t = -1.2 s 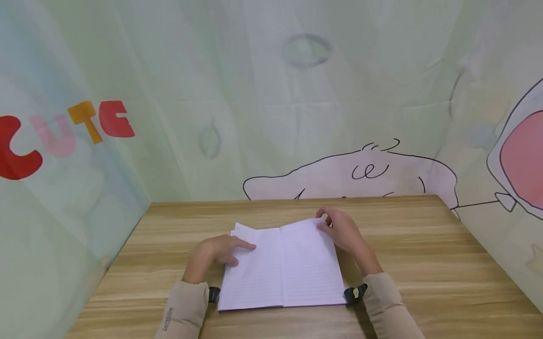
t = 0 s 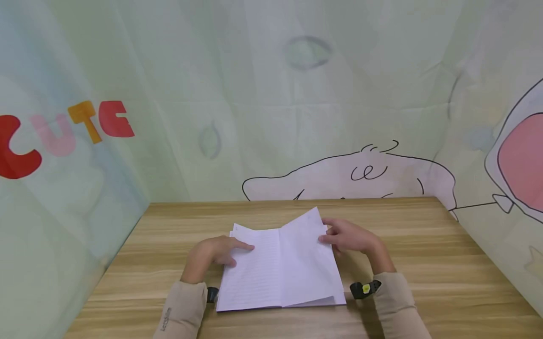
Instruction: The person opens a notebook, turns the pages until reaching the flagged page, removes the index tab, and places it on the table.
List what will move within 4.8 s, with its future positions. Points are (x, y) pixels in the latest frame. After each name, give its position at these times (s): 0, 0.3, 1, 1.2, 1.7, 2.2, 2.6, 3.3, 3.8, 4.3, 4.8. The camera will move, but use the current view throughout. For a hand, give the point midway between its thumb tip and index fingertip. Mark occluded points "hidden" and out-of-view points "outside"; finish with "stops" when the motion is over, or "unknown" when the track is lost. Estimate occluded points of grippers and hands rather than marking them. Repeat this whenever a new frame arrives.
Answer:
left hand: (234, 256) (234, 256) (246, 239) (251, 232) (254, 231) (254, 238) (246, 240) (238, 246) (233, 254) stops
right hand: (306, 231) (297, 231) (263, 247) (259, 248) (259, 258) (283, 249) (309, 234) (313, 231) (312, 248) (314, 245) (310, 235)

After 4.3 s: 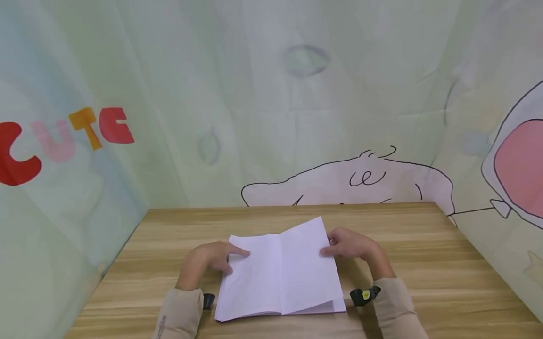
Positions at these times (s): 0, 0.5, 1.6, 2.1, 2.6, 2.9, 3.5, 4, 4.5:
left hand: (230, 262) (231, 264) (233, 262) (232, 263) (242, 252) (252, 244) (251, 254) (237, 264) (241, 263)
right hand: (313, 250) (309, 240) (299, 238) (276, 248) (263, 264) (260, 267) (258, 277) (269, 279) (286, 259)

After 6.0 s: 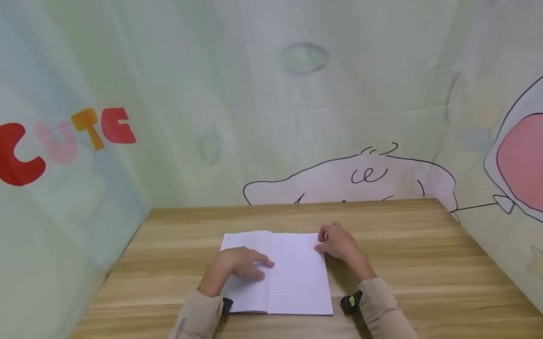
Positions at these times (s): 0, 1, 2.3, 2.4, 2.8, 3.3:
pink index tab: (323, 237) (320, 238) (342, 243) stops
right hand: (307, 243) (305, 242) (329, 242) stops

